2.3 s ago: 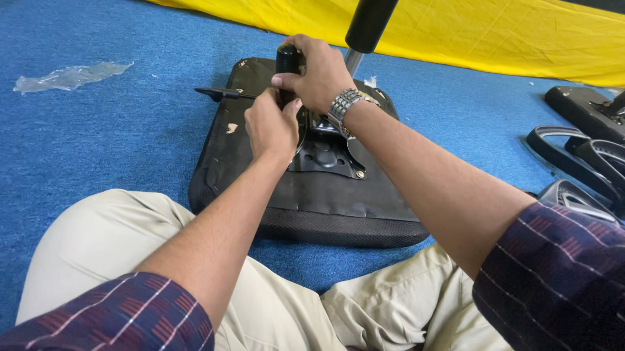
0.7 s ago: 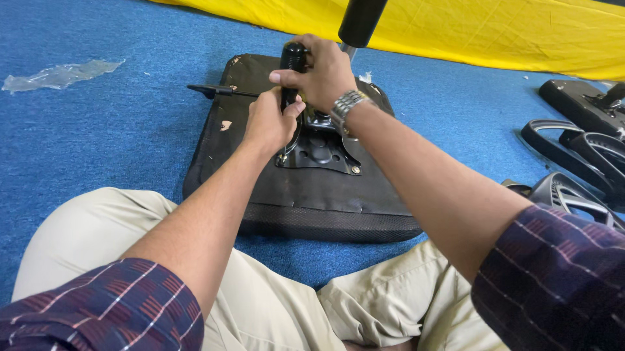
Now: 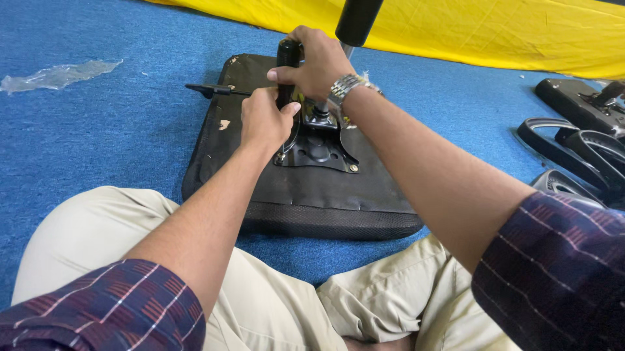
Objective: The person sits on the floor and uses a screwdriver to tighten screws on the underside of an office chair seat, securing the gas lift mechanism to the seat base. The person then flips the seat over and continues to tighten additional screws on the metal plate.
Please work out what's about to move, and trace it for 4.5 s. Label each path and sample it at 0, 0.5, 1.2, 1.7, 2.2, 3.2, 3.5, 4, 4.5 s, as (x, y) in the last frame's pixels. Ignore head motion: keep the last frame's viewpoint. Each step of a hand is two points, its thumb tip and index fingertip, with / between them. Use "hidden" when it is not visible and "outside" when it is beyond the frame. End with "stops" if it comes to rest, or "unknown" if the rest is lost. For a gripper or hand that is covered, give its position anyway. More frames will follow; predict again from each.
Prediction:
right hand: (274, 78)/(294, 41) (266, 78)/(293, 43) (266, 71)/(284, 46) (271, 81)/(289, 47) (278, 75)/(281, 45) (267, 76)/(274, 46) (276, 74)/(266, 50) (274, 75)/(266, 50) (274, 80)/(270, 56)

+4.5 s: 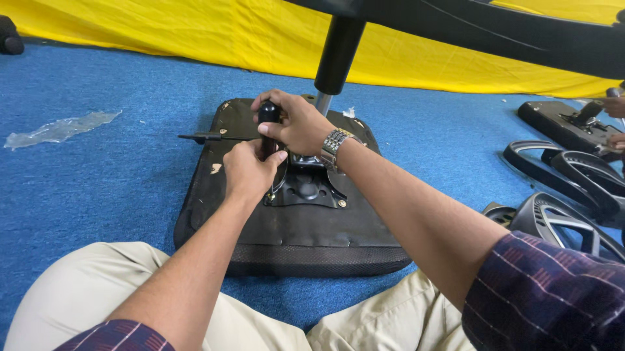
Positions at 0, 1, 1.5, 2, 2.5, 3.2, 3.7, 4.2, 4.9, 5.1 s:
black-handled screwdriver: (269, 140) (280, 139) (280, 138) (280, 140) (281, 135) (281, 135) (282, 133) (283, 136) (273, 136) (278, 139)
right hand: (262, 130)/(257, 108) (275, 128)/(276, 103) (273, 128)/(275, 103) (275, 129)/(276, 104) (280, 127)/(274, 94) (270, 125)/(287, 99) (275, 121)/(267, 98) (273, 127)/(285, 103) (265, 129)/(254, 102) (276, 133)/(276, 108)

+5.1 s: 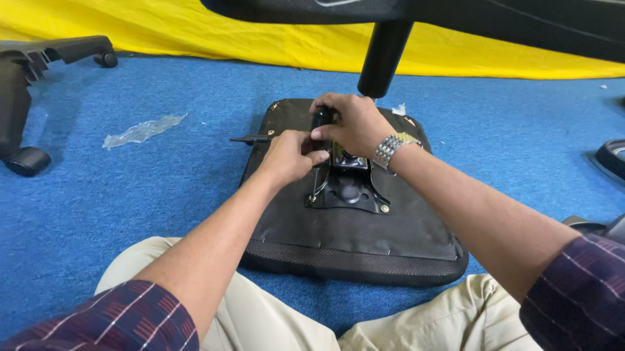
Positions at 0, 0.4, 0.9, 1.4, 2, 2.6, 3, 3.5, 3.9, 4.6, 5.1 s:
left hand: (329, 154)/(318, 144) (332, 154)/(321, 145) (332, 158)/(317, 149) (335, 156)/(316, 148) (327, 156)/(319, 143) (335, 154)/(319, 148) (329, 149)/(319, 144) (318, 164)/(315, 157) (323, 150)/(310, 145) (320, 156)/(316, 138) (330, 153)/(321, 137)
right hand: (317, 137)/(318, 112) (314, 134)/(307, 114) (312, 139)/(305, 116) (315, 142)/(311, 119) (314, 140)/(306, 124) (315, 139)/(304, 113) (317, 134)/(311, 113) (311, 153)/(301, 115) (316, 148)/(308, 116) (320, 145)/(309, 113) (307, 140)/(298, 113)

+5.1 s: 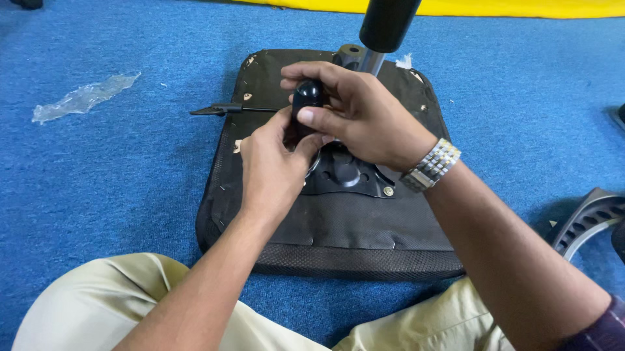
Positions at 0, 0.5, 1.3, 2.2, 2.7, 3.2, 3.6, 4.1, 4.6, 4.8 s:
left hand: (327, 133)/(314, 110) (324, 138)/(318, 123) (325, 141)/(317, 125) (318, 138)/(306, 133) (318, 136)/(309, 131) (314, 135)/(307, 133) (319, 132)/(306, 134) (321, 124)/(306, 129) (324, 121)/(311, 120) (316, 128)/(310, 126)
right hand: (295, 118)/(281, 75) (308, 114)/(301, 78) (307, 118)/(296, 75) (290, 112)/(296, 74) (297, 112)/(286, 73) (292, 110)/(287, 71) (295, 111)/(288, 74) (292, 114)/(285, 74) (284, 113)/(290, 69) (293, 114)/(279, 57)

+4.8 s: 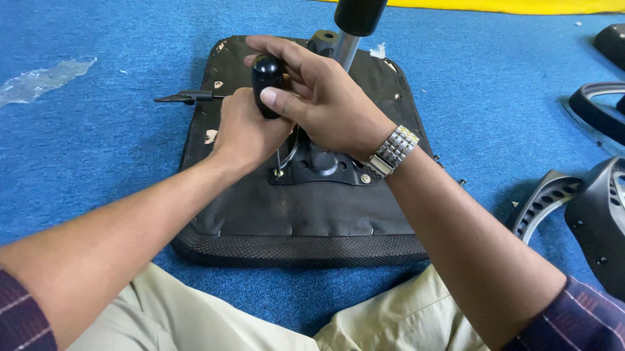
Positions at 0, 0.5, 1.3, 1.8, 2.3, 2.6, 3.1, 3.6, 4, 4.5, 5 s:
left hand: (287, 112)/(282, 111) (290, 108)/(288, 107) (284, 102)/(279, 105) (291, 103)/(281, 109) (292, 110)/(287, 115) (298, 108)/(287, 117) (294, 107)/(297, 124) (291, 107)/(295, 118) (290, 109)/(293, 116) (291, 109)/(294, 124) (295, 108)/(294, 127)
right hand: (261, 94)/(244, 32) (261, 106)/(244, 60) (248, 92)/(231, 34) (261, 91)/(247, 55) (264, 96)/(271, 57) (264, 101)/(256, 58) (266, 89)/(249, 42) (249, 86)/(249, 46) (253, 91)/(255, 53) (268, 84)/(250, 34) (260, 89)/(270, 51)

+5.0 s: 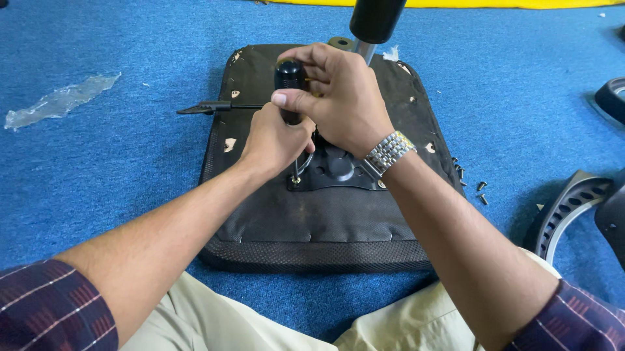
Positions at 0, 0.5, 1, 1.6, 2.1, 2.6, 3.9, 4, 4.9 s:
black-handled screwdriver: (290, 100) (298, 103) (300, 101) (295, 102) (295, 103) (297, 102) (305, 103) (305, 103) (298, 98)
left hand: (310, 116)/(309, 134) (319, 119)/(311, 140) (322, 123)/(314, 141) (318, 119)/(317, 127) (317, 119)/(315, 132) (313, 117)/(313, 131) (337, 111)/(327, 106) (341, 114)/(329, 116) (338, 122)/(322, 125)
right hand: (278, 100)/(286, 63) (288, 102)/(281, 66) (289, 102)/(278, 65) (275, 102)/(268, 69) (281, 103)/(276, 66) (279, 107)/(285, 65) (246, 20)/(305, 78) (260, 9)/(302, 62) (239, 40)/(272, 74)

